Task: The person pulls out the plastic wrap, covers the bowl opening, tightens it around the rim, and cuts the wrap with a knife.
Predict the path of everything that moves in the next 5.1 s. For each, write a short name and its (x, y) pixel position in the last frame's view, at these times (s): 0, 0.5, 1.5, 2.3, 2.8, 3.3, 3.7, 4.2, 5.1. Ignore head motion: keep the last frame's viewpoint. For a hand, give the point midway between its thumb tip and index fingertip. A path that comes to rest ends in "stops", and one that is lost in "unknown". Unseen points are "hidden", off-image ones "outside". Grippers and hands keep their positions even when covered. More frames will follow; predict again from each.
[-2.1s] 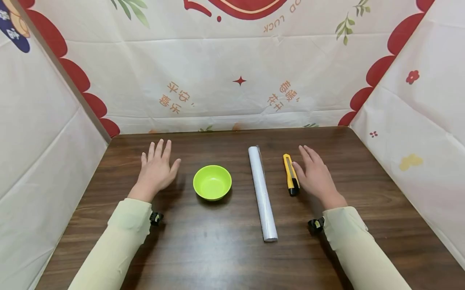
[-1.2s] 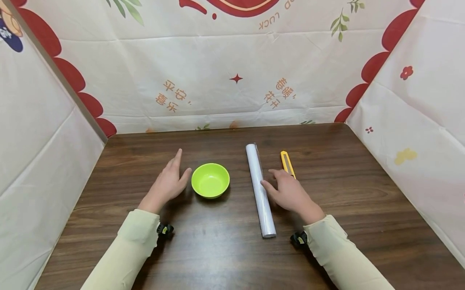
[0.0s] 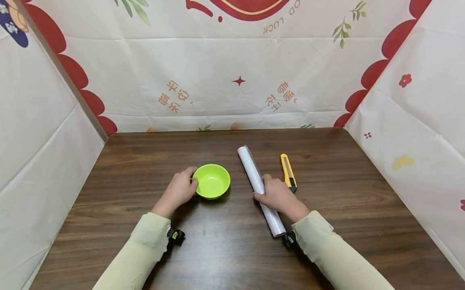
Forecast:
lime green bowl: (211, 181) (212, 185) (222, 190) stops
roll of plastic wrap: (261, 190) (258, 183) (224, 159) (219, 162) stops
left hand: (204, 173) (206, 175) (215, 179) (214, 181) (186, 155) (188, 158) (187, 158) (187, 158) (186, 154)
right hand: (266, 187) (264, 182) (236, 159) (231, 161) (231, 162) (231, 162) (253, 159) (261, 164) (263, 161)

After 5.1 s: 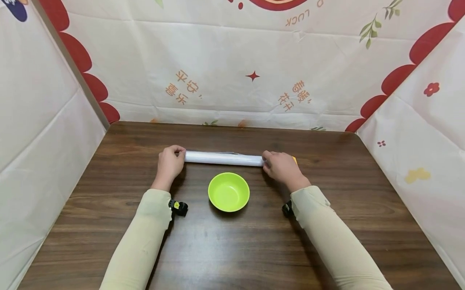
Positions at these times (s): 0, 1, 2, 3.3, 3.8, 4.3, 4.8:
left hand: (192, 150) (192, 150) (192, 149) (192, 142) (193, 140) (191, 141) (189, 140)

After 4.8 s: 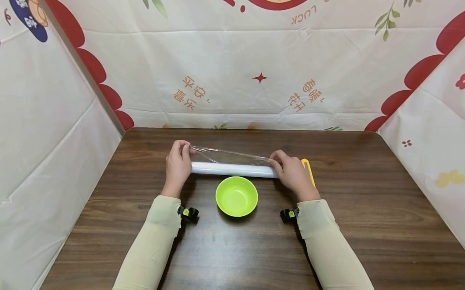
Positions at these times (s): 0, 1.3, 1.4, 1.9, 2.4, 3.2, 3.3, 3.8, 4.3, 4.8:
roll of plastic wrap: (234, 170) (236, 165) (237, 164) (237, 168) (238, 164) (237, 164) (237, 165) (238, 166) (239, 161) (237, 160)
left hand: (196, 144) (200, 142) (200, 141) (197, 140) (198, 139) (198, 138) (198, 138) (196, 137) (196, 130) (197, 129)
right hand: (277, 161) (282, 151) (282, 150) (283, 149) (284, 150) (285, 148) (285, 149) (284, 148) (287, 140) (288, 140)

